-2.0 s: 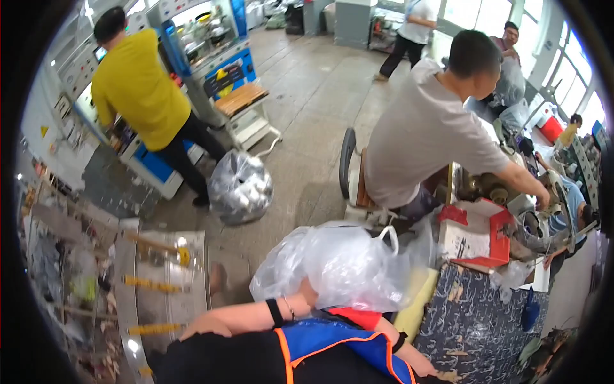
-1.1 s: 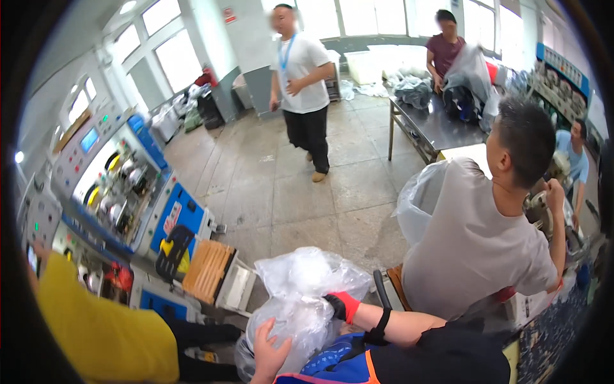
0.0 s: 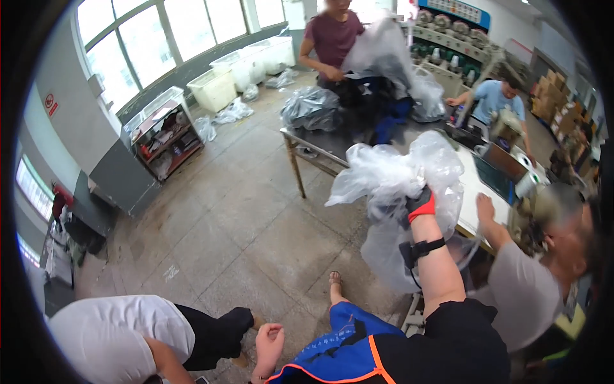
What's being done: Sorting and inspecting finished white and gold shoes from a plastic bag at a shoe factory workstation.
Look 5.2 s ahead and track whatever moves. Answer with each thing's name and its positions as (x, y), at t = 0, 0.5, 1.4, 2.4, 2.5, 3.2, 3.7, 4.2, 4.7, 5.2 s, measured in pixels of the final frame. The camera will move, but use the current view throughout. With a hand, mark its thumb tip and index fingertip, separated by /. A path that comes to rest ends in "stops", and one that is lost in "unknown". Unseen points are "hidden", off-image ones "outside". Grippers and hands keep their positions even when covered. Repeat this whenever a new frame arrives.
bunch of empty clear plastic bags: (401, 178) (378, 140) (396, 128) hidden hidden hidden hidden hidden hidden hidden
left hand: (281, 331)/(279, 328) (279, 227)/(276, 224) (375, 143)/(381, 137) (380, 263)/(388, 266) (382, 269)/(390, 271) (427, 365)/(432, 364) (417, 344)/(420, 340) (404, 372)/(405, 361) outside/(399, 382) outside
right hand: (384, 205)/(375, 204) (360, 170)/(353, 175) (382, 169)/(380, 173) (313, 336)/(317, 333) (316, 340)/(322, 336) outside outside outside outside unknown

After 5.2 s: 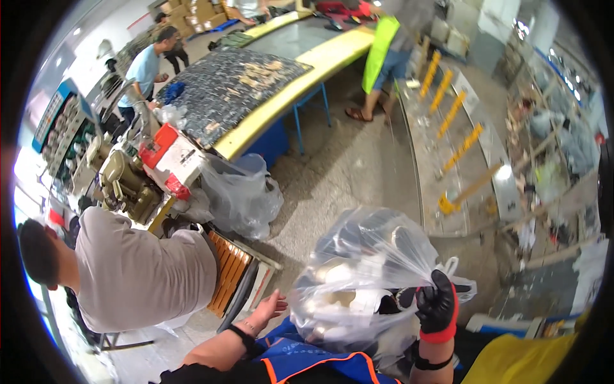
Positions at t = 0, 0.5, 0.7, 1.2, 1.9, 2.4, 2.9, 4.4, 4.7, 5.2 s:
clear plastic bag of shoes: (365, 283) (335, 119) (310, 87) (247, 51) (227, 69) (228, 40) (227, 42) (232, 40) (234, 52) (222, 60)
left hand: (276, 296)/(283, 299) (303, 172)/(319, 177) (297, 137)/(312, 140) (259, 86)/(273, 84) (242, 100)/(250, 101) (213, 57)/(209, 53) (213, 36)/(209, 35) (171, 88)/(171, 88) (202, 94)/(200, 98) (204, 101)/(202, 105)
right hand: (438, 275)/(432, 283) (403, 65)/(405, 58) (343, 20)/(343, 22) outside (220, 30)/(225, 32) (231, 8)/(228, 13) (220, 22)/(216, 21) (285, 32)/(281, 32) (286, 45)/(284, 47) (262, 63)/(260, 66)

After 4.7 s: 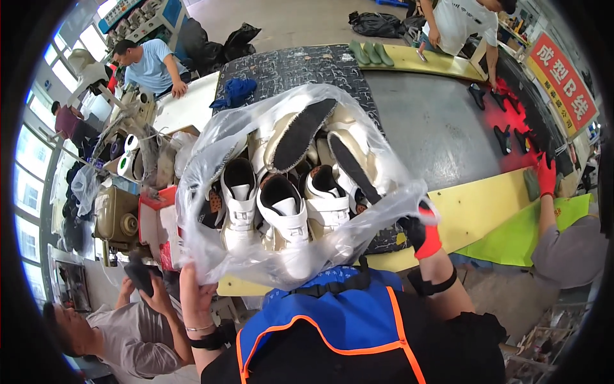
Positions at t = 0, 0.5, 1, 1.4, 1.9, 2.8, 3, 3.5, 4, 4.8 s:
clear plastic bag of shoes: (296, 187) (283, 159) (276, 147) (267, 148) stops
white and gold shoe: (363, 163) (363, 163) (363, 163) (363, 163) (381, 197) (354, 259) (339, 207) (385, 191) (183, 158) (312, 147)
white and gold shoe: (327, 204) (327, 204) (327, 204) (327, 204) (327, 204) (327, 204) (327, 204) (327, 204) (327, 204) (384, 150)
left hand: (196, 267)/(199, 251) (226, 208)/(226, 203) (204, 186)/(217, 177) (199, 219)/(201, 209) (254, 203)/(304, 199) (314, 270)/(322, 230) (305, 258)/(304, 215) (323, 244)/(324, 218) (206, 197)/(199, 188) (349, 233)/(345, 196)
right hand: (405, 205)/(401, 197) (344, 210)/(344, 199) (432, 170)/(426, 159) (316, 124)/(328, 87) (462, 150)/(456, 128) (394, 289)/(386, 268) (346, 298)/(359, 237) (403, 240)/(419, 218) (281, 149)/(284, 117) (381, 200)/(400, 168)

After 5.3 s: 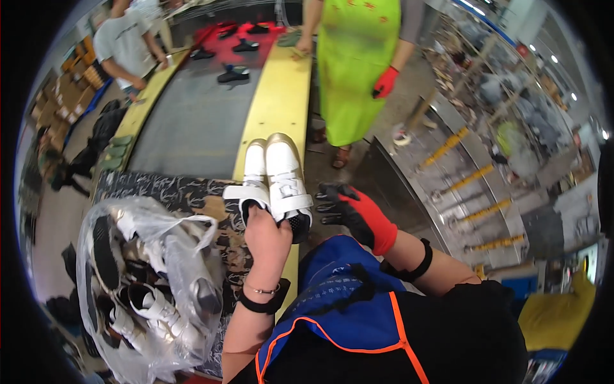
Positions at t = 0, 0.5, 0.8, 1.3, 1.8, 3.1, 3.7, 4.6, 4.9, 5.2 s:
white and gold shoe: (253, 182) (324, 197) (340, 201) (356, 184) (367, 192) (375, 197) (498, 127) hidden hidden hidden
white and gold shoe: (287, 182) (357, 199) (374, 205) (396, 206) (397, 211) (481, 171) stops
left hand: (281, 223)/(268, 217) (337, 231)/(329, 224) (354, 228)/(341, 222) (357, 209)/(352, 202) (372, 222)/(365, 212) (375, 221)/(377, 215) (381, 226)/(395, 210) (196, 322)/(176, 321) (223, 348)/(216, 350) (231, 354)/(222, 359)
right hand: (337, 193)/(324, 187) (365, 231)/(362, 209) (366, 241)/(370, 201) (380, 227)/(387, 205) (380, 224)/(393, 203) (382, 206)/(394, 190) (491, 142)/(501, 133) (297, 190)/(285, 172) (162, 295)/(133, 296) (155, 280)/(146, 292)

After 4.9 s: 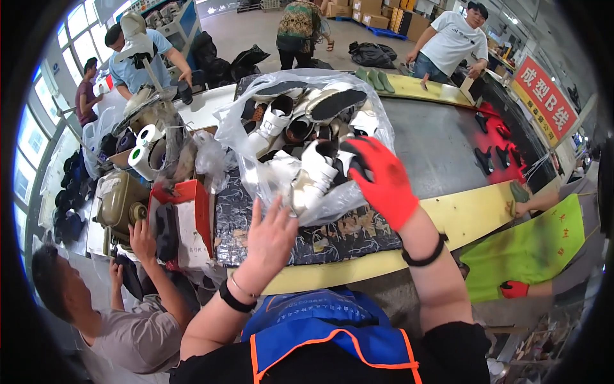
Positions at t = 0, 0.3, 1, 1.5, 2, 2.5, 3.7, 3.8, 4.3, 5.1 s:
clear plastic bag of shoes: (305, 144) (305, 144) (305, 144) (305, 144) (309, 156) (311, 150) (318, 148) stops
white and gold shoe: (314, 178) (314, 178) (256, 201) (249, 207) (249, 170) (286, 163) (423, 216) (425, 228) (452, 311) (438, 374)
white and gold shoe: hidden hidden hidden hidden hidden hidden (440, 238) (440, 248) (435, 342) (403, 383)
left hand: (291, 228)/(288, 221) (290, 236)/(284, 229) (239, 236)/(236, 217) (259, 259)/(249, 242) (271, 220)/(266, 216) (295, 218)/(290, 211) (395, 280)/(407, 259) (398, 285)/(408, 266) (406, 342)/(413, 335) (399, 358)/(400, 358)
right hand: (354, 170)/(348, 142) (335, 156)/(319, 148) (284, 236)/(289, 171) (253, 219)/(258, 155) (325, 249)/(312, 238) (383, 193)/(392, 170) (415, 291)/(425, 275) (424, 299)/(436, 284) (430, 353)/(419, 358) (416, 380)/(425, 380)

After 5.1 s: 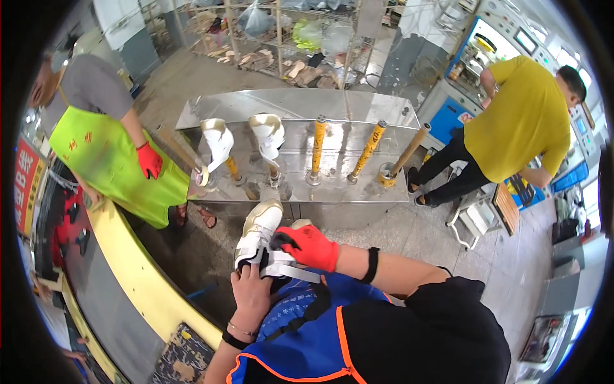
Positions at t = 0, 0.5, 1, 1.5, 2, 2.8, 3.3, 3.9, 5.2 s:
white and gold shoe: (257, 235) (265, 237) (304, 233) (260, 221) (290, 214) (316, 159) (316, 159) (316, 159) hidden
white and gold shoe: (296, 248) (302, 228) (383, 132) (373, 143) (373, 143) hidden hidden hidden hidden
left hand: (275, 287)/(274, 284) (310, 275)/(294, 264) (298, 276)/(303, 243) (280, 254)/(277, 253) (296, 261)/(295, 259) (248, 298)/(240, 297) outside outside (189, 364)/(154, 362)
right hand: (280, 253)/(275, 238) (310, 253)/(310, 212) (386, 159)/(391, 140) (313, 203)/(315, 166) (302, 205)/(292, 197) (312, 170)/(307, 152) (213, 330)/(196, 330) outside (190, 347)/(181, 343)

